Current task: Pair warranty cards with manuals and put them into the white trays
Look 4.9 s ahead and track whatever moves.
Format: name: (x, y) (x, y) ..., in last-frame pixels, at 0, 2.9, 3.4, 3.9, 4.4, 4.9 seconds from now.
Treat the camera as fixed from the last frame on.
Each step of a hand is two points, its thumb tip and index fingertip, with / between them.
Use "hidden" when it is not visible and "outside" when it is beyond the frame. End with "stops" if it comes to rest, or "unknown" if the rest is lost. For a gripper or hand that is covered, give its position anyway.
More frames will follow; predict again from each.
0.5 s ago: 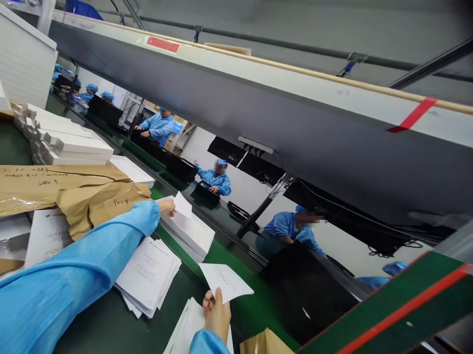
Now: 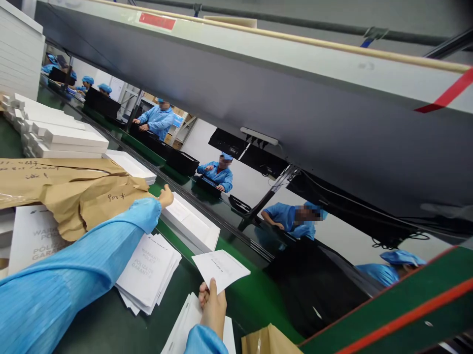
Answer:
white manual booklet: (220, 269) (182, 213) (222, 250) stops
white manual booklet: hidden (215, 301) (217, 296) (182, 249) (193, 263) (204, 274)
left hand: (179, 201)/(178, 197) (159, 237)/(158, 236) (158, 237)/(157, 237) (181, 252)/(188, 250) (177, 255)/(183, 257) (146, 244)/(144, 231)
right hand: (213, 276)/(208, 280) (224, 244)/(224, 245) (227, 310)/(235, 301) (171, 276)/(173, 257) (194, 276)/(201, 266) (204, 285)/(208, 276)

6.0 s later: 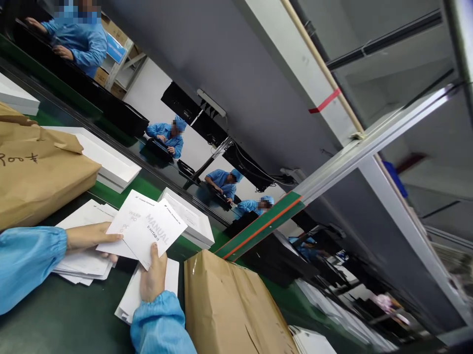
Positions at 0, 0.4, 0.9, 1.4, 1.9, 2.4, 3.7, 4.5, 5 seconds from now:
white manual booklet: (153, 230) (149, 230) (149, 228) (148, 226) (150, 228) (149, 227) (151, 226) (151, 226) (163, 227)
white warranty card: (130, 224) (130, 210) (129, 209) (129, 208) (132, 210) (132, 210) (132, 209) (134, 209) (135, 190)
left hand: (129, 229)/(136, 230) (129, 221)/(130, 227) (129, 226)/(127, 229) (127, 226)/(125, 228) (129, 227)/(128, 230) (129, 226)/(129, 228) (129, 225)/(128, 228) (129, 225)/(129, 224) (127, 196)/(129, 197)

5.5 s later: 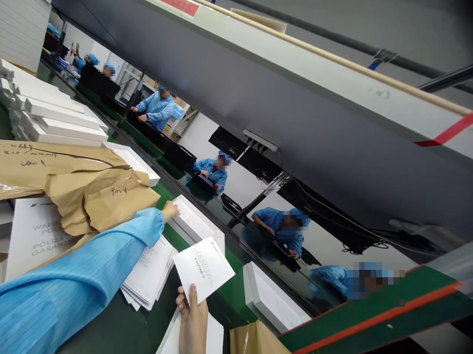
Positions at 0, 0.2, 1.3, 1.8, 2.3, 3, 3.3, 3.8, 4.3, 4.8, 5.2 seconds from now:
white manual booklet: (203, 269) (198, 268) (204, 230) (212, 241) stops
white warranty card: (151, 267) (151, 267) (151, 267) (147, 264) (160, 264) (158, 266) (163, 259) (162, 257) (165, 254) stops
left hand: (180, 204)/(179, 204) (174, 203)/(173, 199) (150, 232)/(149, 228) (149, 229)/(154, 219) (166, 225)/(165, 228) (169, 255)/(178, 235) (160, 236)/(162, 226) (166, 245)/(172, 241) stops
right hand: (193, 283)/(188, 284) (193, 283)/(192, 279) (225, 246)/(223, 246) (181, 276)/(182, 269) (167, 283)/(163, 294) (165, 273)/(163, 287) (167, 272)/(163, 285) (167, 275)/(177, 267) outside outside outside

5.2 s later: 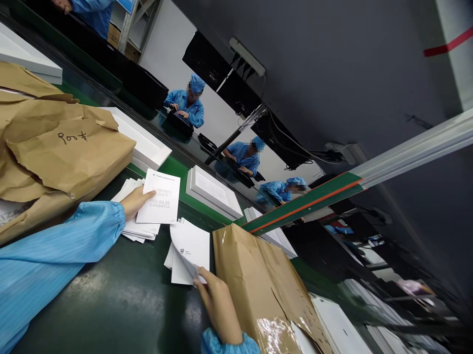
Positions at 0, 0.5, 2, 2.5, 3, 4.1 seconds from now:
white warranty card: (159, 197) (161, 195) (169, 190) (168, 190) (167, 185) (161, 154)
white manual booklet: (188, 250) (202, 209) (200, 199) (200, 202) stops
left hand: (158, 192)/(161, 187) (160, 189)/(162, 184) (173, 204)/(173, 199) (165, 203)/(165, 194) (161, 202)/(162, 195) (155, 154)/(155, 150)
right hand: (198, 278)/(193, 266) (205, 224)/(211, 212) (201, 212)/(194, 208) unknown

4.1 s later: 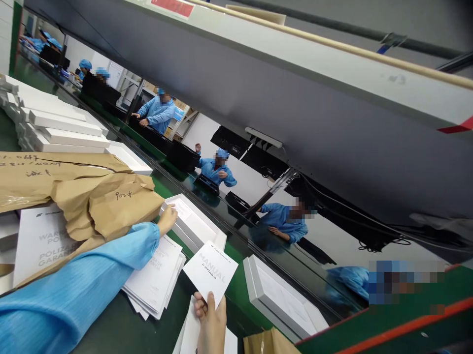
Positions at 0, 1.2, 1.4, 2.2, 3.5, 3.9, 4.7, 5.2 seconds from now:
white manual booklet: (211, 272) (207, 234) (208, 235) (212, 245) stops
white warranty card: (154, 271) (154, 271) (154, 271) (182, 268) (180, 257) (180, 257) (178, 246) (176, 244)
white manual booklet: hidden hidden hidden (207, 352) (192, 353) outside (185, 266) (190, 265)
left hand: (177, 211)/(178, 207) (157, 242)/(160, 233) (157, 242)/(159, 226) (179, 249)/(181, 251) (177, 256)/(181, 253) (177, 254)/(180, 252) (176, 262)/(183, 247) (176, 257)/(180, 243)
right hand: (213, 287)/(213, 282) (223, 241)/(221, 241) unknown

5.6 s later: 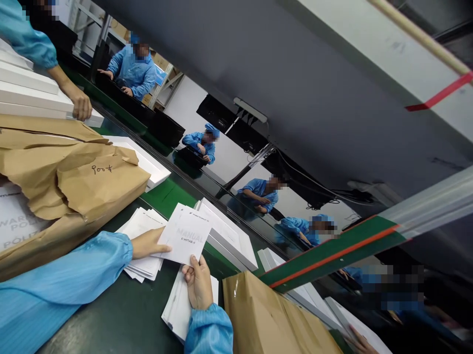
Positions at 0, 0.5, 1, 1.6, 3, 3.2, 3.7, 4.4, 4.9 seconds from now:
left hand: (172, 248)/(180, 232) (172, 235)/(177, 223) (172, 242)/(174, 241) (171, 241)/(174, 240) (173, 241)/(172, 243) (172, 241)/(173, 242) (172, 240)/(174, 239) (169, 239)/(174, 240) (168, 240)/(172, 240)
right hand: (192, 253)/(191, 248) (190, 258)/(179, 261) (190, 255)/(180, 260) (190, 254)/(177, 264) (187, 258)/(181, 257) (186, 258)/(181, 258) (188, 254)/(178, 264) stops

